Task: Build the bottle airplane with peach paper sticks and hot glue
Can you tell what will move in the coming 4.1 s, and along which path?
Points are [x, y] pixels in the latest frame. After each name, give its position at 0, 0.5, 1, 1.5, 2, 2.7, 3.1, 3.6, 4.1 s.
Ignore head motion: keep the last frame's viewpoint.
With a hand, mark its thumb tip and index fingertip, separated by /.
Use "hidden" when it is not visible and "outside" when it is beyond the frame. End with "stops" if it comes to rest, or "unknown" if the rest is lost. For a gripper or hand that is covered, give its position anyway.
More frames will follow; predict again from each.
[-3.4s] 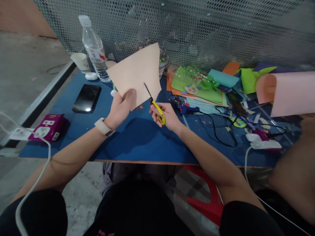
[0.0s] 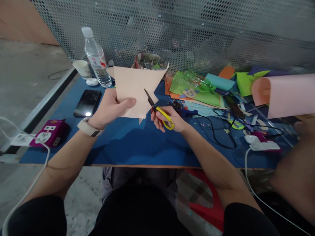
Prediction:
large peach paper sheet: [138, 87] [140, 76] [138, 79] [139, 83] [139, 83] [138, 83] [143, 86] [148, 90] [149, 93]
left hand: [137, 100]/[131, 101] [151, 109]/[144, 118] [142, 97]/[141, 106] [141, 96]/[139, 110] [143, 96]/[138, 110] [140, 95]/[137, 107] [133, 92]/[133, 98] [140, 96]/[138, 100] [143, 98]/[140, 103]
right hand: [154, 113]/[153, 120] [152, 110]/[151, 116] [145, 115]/[147, 120] [145, 114]/[148, 119] [147, 114]/[150, 120] [145, 114]/[153, 120] [145, 116]/[152, 121] [145, 116]/[151, 121] [147, 115]/[151, 122]

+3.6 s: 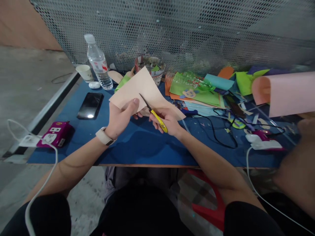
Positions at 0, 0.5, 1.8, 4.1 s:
large peach paper sheet: [147, 91] [148, 94] [158, 98] hidden
small peach paper square: hidden hidden [136, 104] [120, 123]
left hand: [140, 97]/[138, 101] [143, 99]/[140, 104] [148, 103]/[145, 110] unknown

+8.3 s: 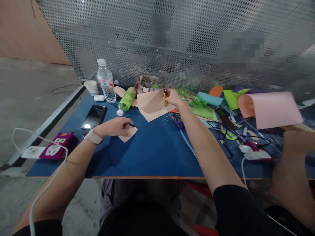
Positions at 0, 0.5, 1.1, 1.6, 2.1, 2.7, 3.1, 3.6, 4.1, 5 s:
large peach paper sheet: [153, 105] [151, 108] [150, 111] [150, 94] [151, 79] [153, 91] [152, 91] [152, 94] [155, 92] [155, 92]
yellow-handled scissors: [165, 96] [167, 85] [160, 97] [162, 82] [164, 68] [151, 73] [154, 84] [153, 85] hidden hidden
small peach paper square: [128, 133] [128, 133] [128, 133] [128, 133] [129, 134] [129, 133] [129, 133] [128, 134] [128, 131] [152, 131]
left hand: [130, 134]/[132, 126] [131, 134]/[133, 126] [130, 134]/[132, 125] [131, 134]/[133, 126] [131, 135]/[133, 127] [130, 134]/[133, 127] [130, 134]/[133, 127] [131, 134]/[133, 127] [130, 133]/[132, 122] [151, 123]/[147, 114]
right hand: [159, 100]/[163, 95] [159, 89]/[166, 87] [155, 102]/[158, 99] unknown

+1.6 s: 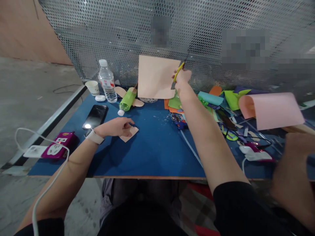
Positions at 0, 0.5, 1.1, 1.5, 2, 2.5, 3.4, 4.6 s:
large peach paper sheet: [151, 95] [152, 80] [154, 91] [153, 92] [153, 94] [156, 93] stops
yellow-handled scissors: [163, 83] [165, 69] [153, 74] [155, 85] [154, 86] hidden hidden hidden
small peach paper square: [129, 134] [130, 134] [129, 133] [130, 133] [129, 134] [129, 131] [154, 131] [154, 137]
left hand: [132, 135]/[134, 127] [132, 135]/[134, 128] [131, 135]/[134, 127] [131, 134]/[134, 127] [132, 134]/[134, 127] [131, 133]/[133, 123] [152, 124]/[148, 114] [154, 124]/[154, 125]

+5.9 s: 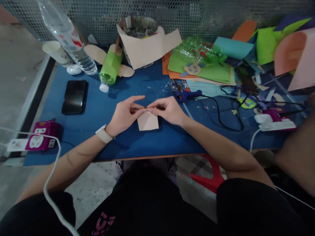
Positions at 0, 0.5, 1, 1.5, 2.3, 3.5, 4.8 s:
small peach paper square: [148, 120] [150, 120] [146, 119] [145, 120] [145, 116] [144, 112] [145, 108]
left hand: [148, 110]/[146, 97] [148, 112]/[148, 104] [145, 111]/[148, 103] [144, 109]/[148, 102] [144, 106]/[144, 102] [144, 102]/[143, 97] [145, 99]/[144, 93]
right hand: [146, 110]/[146, 110] [148, 111]/[148, 111] [147, 111]/[145, 111] [146, 110]/[145, 107] [146, 108]/[146, 105] [143, 103]/[144, 102] [145, 99]/[146, 98]

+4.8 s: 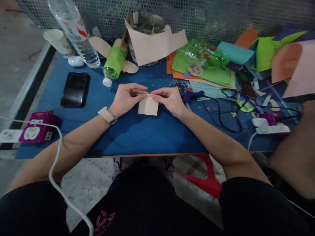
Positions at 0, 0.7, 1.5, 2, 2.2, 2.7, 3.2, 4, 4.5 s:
left hand: [149, 96]/[148, 90] [147, 95]/[148, 86] [150, 97]/[149, 93] [150, 98]/[149, 97] [151, 99]/[149, 97] [152, 99]/[149, 98] [149, 98]/[148, 99] [150, 101]/[148, 101] [148, 99]/[148, 103]
right hand: [150, 96]/[150, 96] [151, 95]/[151, 95] [149, 99]/[150, 97] [149, 99]/[150, 96] [149, 99]/[150, 97] [149, 98]/[148, 98] [148, 99]/[148, 101] [148, 102]/[149, 100] [148, 101]/[148, 102]

